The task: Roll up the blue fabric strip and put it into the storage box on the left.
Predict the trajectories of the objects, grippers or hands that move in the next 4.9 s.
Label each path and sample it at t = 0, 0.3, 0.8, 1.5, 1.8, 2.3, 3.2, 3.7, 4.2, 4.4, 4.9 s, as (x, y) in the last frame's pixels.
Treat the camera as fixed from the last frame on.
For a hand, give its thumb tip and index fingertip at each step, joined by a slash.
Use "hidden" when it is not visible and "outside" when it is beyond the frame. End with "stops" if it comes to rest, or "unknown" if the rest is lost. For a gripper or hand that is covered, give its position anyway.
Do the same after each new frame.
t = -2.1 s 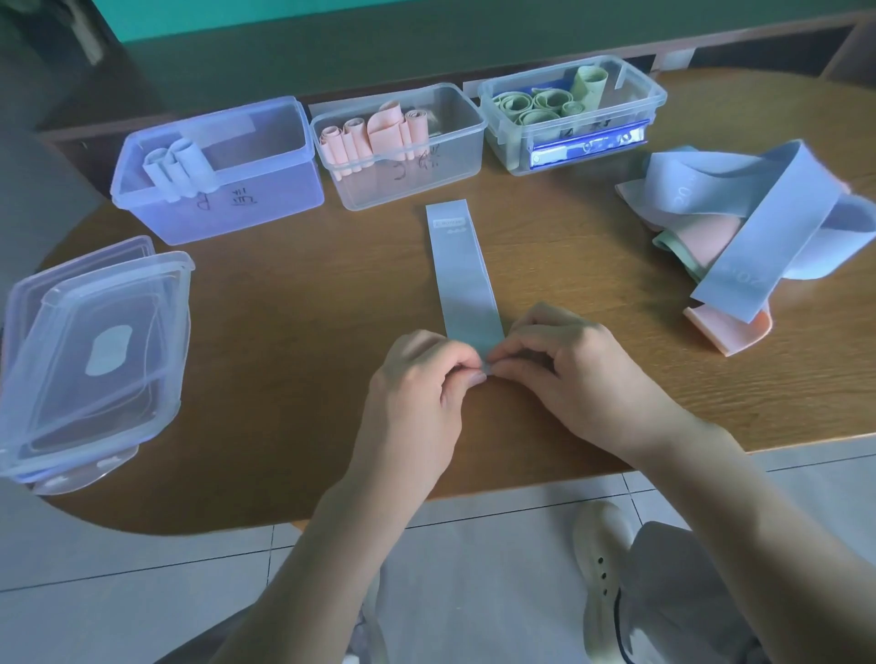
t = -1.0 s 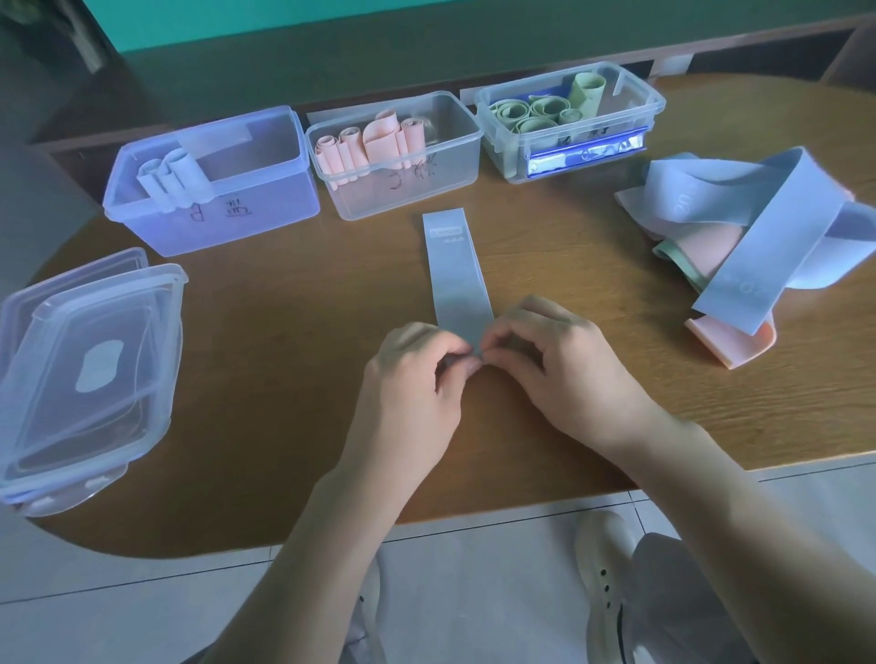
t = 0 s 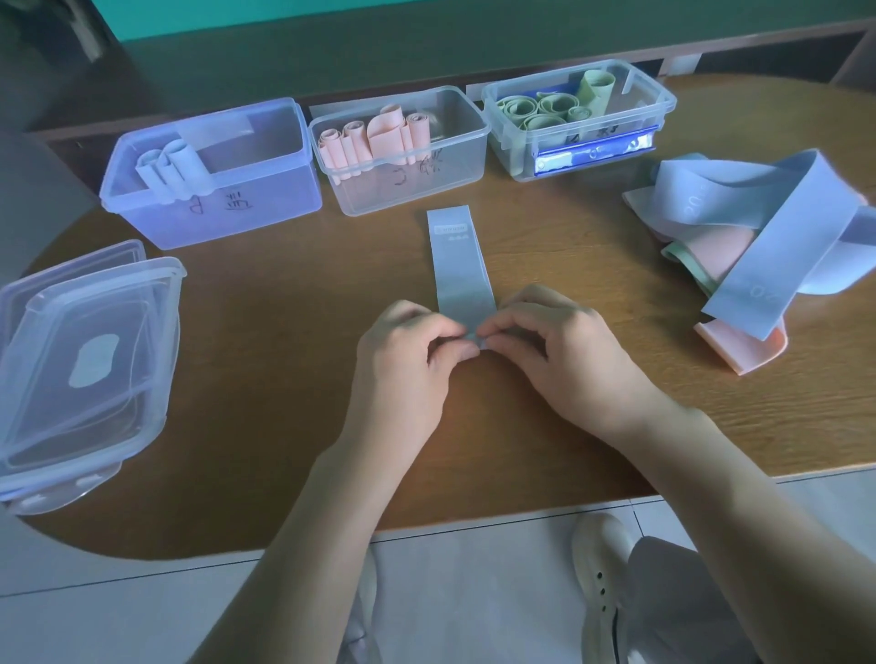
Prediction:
blue fabric strip: (461, 279) (462, 275) (461, 270) (461, 273) (464, 312) (458, 319) (457, 304) (456, 297) (453, 290) (454, 288) (457, 302)
left hand: (469, 345)/(457, 330) (459, 332)/(458, 328) (459, 326)/(454, 310) (457, 329)/(458, 312) (463, 376)/(465, 361) (453, 366)/(453, 360) (453, 340)/(452, 340) (452, 337)/(444, 314) (464, 323)/(445, 298) (450, 315)/(441, 287) (447, 327)/(448, 306)
right hand: (495, 337)/(488, 331) (487, 339)/(483, 321) (487, 327)/(486, 319) (493, 325)/(483, 305) (502, 367)/(489, 348) (498, 363)/(491, 357) (486, 341)/(482, 323) (487, 338)/(479, 313) (482, 303)/(472, 296) (475, 312)/(464, 287) (486, 321)/(472, 299)

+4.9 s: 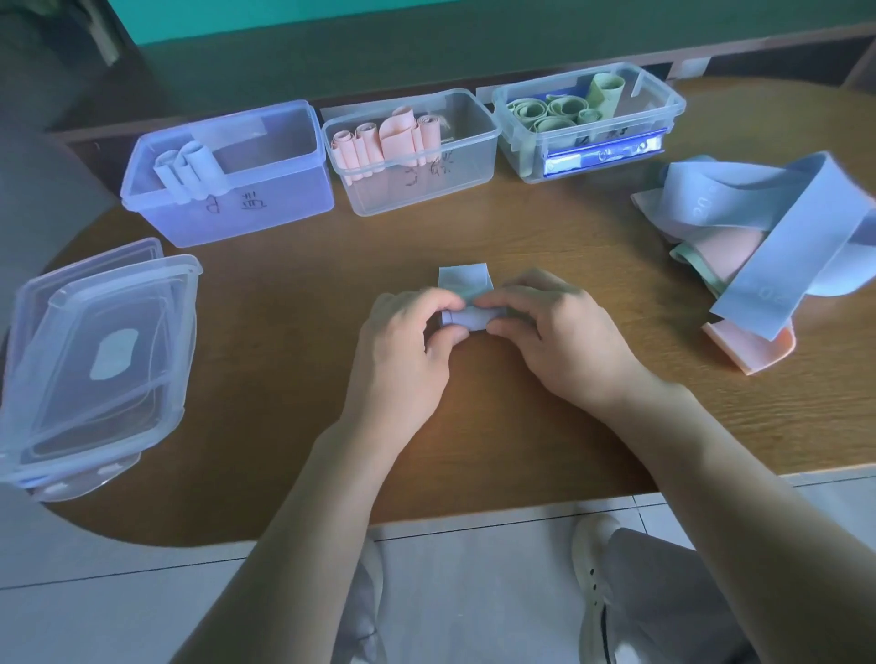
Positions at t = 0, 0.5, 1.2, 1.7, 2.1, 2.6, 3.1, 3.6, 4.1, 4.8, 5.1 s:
blue fabric strip: (467, 301) (477, 326) (476, 312) (475, 304) (475, 292) (462, 285) (404, 293) (189, 235) (165, 147) (230, 160) (225, 161)
left hand: (457, 325)/(458, 305) (457, 334)/(453, 325) (473, 320)/(461, 301) (467, 319)/(456, 286) (464, 304)/(457, 264) (451, 283)/(455, 272) (403, 295)/(403, 288) (203, 225)/(185, 239) (106, 99)/(146, 158) (133, 146)/(142, 151) (147, 153)/(144, 145)
right hand: (495, 320)/(481, 298) (505, 328)/(498, 319) (494, 326)/(494, 302) (502, 304)/(504, 288) (498, 293)/(498, 276) (489, 292)/(482, 266) (400, 317)/(389, 296) (187, 258)/(170, 241) (155, 143)/(166, 139) (221, 146)/(233, 151) (222, 148)/(242, 161)

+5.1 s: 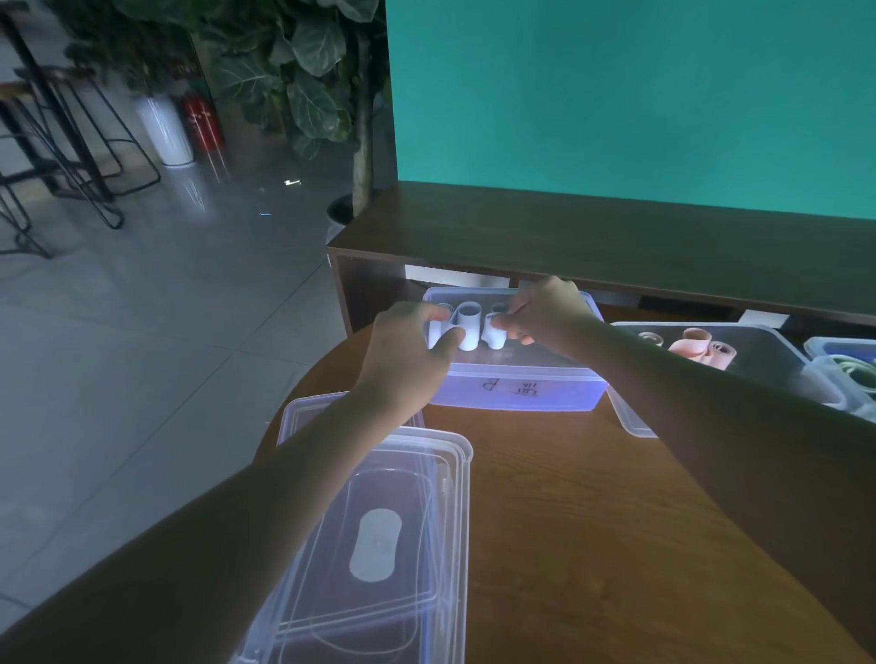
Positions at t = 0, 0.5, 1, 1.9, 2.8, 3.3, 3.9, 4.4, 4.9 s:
blue fabric strip: (494, 329) (495, 328) (495, 330) (568, 356) stops
left hand: (455, 324)/(447, 310) (454, 327)/(444, 310) (454, 330)/(447, 314) (619, 383)/(607, 356) outside outside unknown
right hand: (500, 319)/(514, 335) (508, 324)/(512, 333) (506, 333)/(515, 331) (785, 439)/(789, 410) outside outside unknown

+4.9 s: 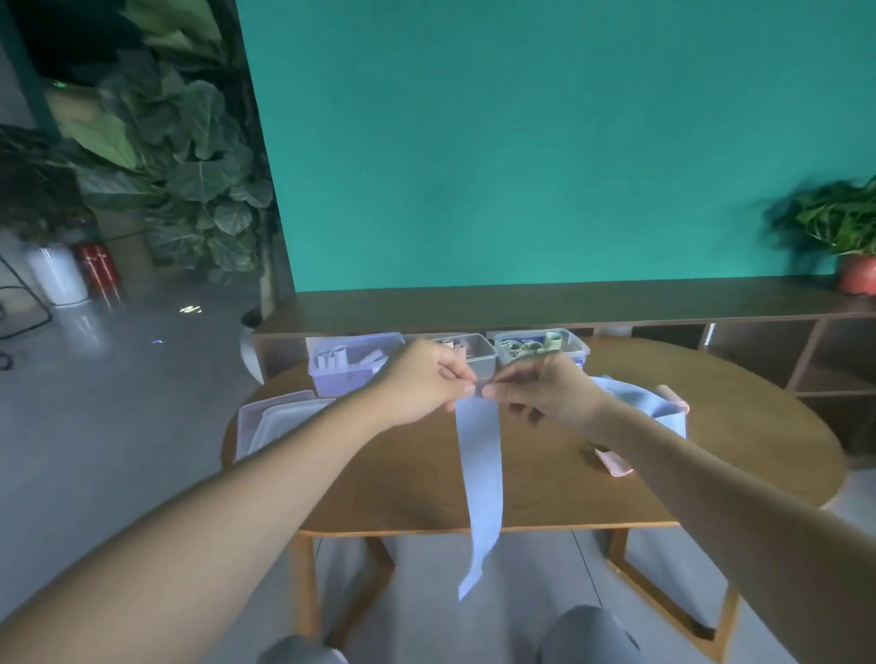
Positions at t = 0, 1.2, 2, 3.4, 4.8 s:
blue fabric strip: (374, 351) (374, 351) (374, 351) (411, 358) (420, 457)
blue fabric strip: (482, 486) (459, 449) (459, 449) (459, 449) (471, 428)
left hand: (469, 388)/(470, 386) (438, 406)/(443, 389) (377, 343)/(383, 341) (401, 356)/(400, 350) (410, 452)/(415, 438)
right hand: (483, 389)/(486, 392) (462, 394)/(468, 383) (406, 352)/(403, 358) (415, 351)/(428, 342) (510, 470)/(516, 471)

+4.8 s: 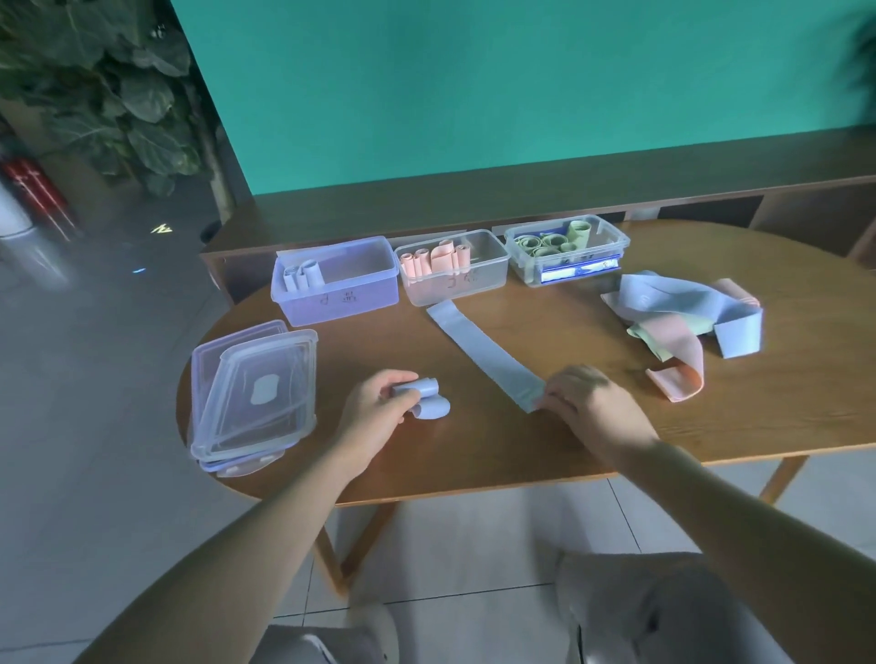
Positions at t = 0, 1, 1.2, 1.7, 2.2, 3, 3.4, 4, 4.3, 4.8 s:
blue fabric strip: (426, 398) (481, 406) (471, 385) (462, 394) (461, 393) (458, 393) (458, 401) (462, 399) stops
blue fabric strip: (486, 355) (572, 363) stops
left hand: (412, 393)/(417, 375) (470, 367)/(472, 382) (463, 371)/(447, 361) (444, 401)/(447, 392) (442, 406)/(446, 403) (450, 425)/(449, 418) (440, 349)/(438, 351) (455, 349)/(452, 348) (454, 351)/(449, 332) (455, 352)/(448, 347)
right hand: (540, 405)/(548, 406) (476, 401)/(490, 371) (484, 370)/(499, 350) (472, 374)/(479, 365) (473, 358)/(458, 358) (453, 326)/(454, 324) (451, 317)/(459, 322) (459, 299)/(469, 315) (457, 324)/(448, 325) (464, 320)/(443, 304)

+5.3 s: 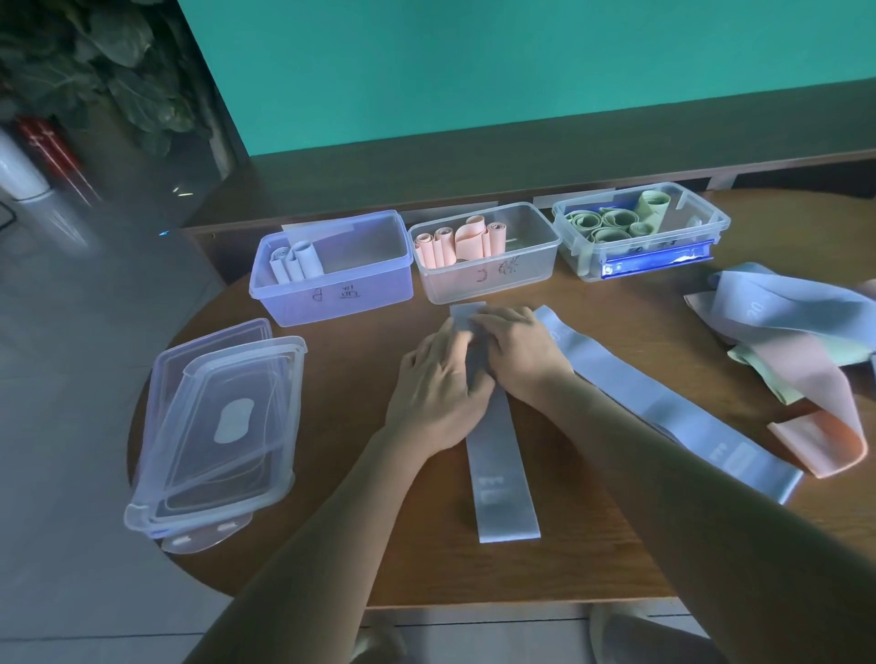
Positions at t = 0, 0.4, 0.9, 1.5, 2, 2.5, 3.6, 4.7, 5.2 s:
blue fabric strip: (495, 427) (490, 425) (488, 429) (487, 426) (485, 421) (485, 422) (485, 418) stops
left hand: (481, 365)/(475, 338) (481, 462)/(483, 434) (499, 558)/(488, 540) (497, 534)/(480, 529) (493, 520)/(473, 520) (480, 514)/(489, 523) (480, 509)/(471, 513) (490, 510)/(493, 507) (479, 495)/(484, 499)
right hand: (496, 334)/(473, 327) (517, 454)/(508, 429) (522, 554)/(525, 545) (523, 552)/(527, 542) (523, 531)/(536, 540) (519, 529)/(515, 531) (512, 519)/(522, 519) (515, 532)/(512, 514) (514, 496)/(531, 497)

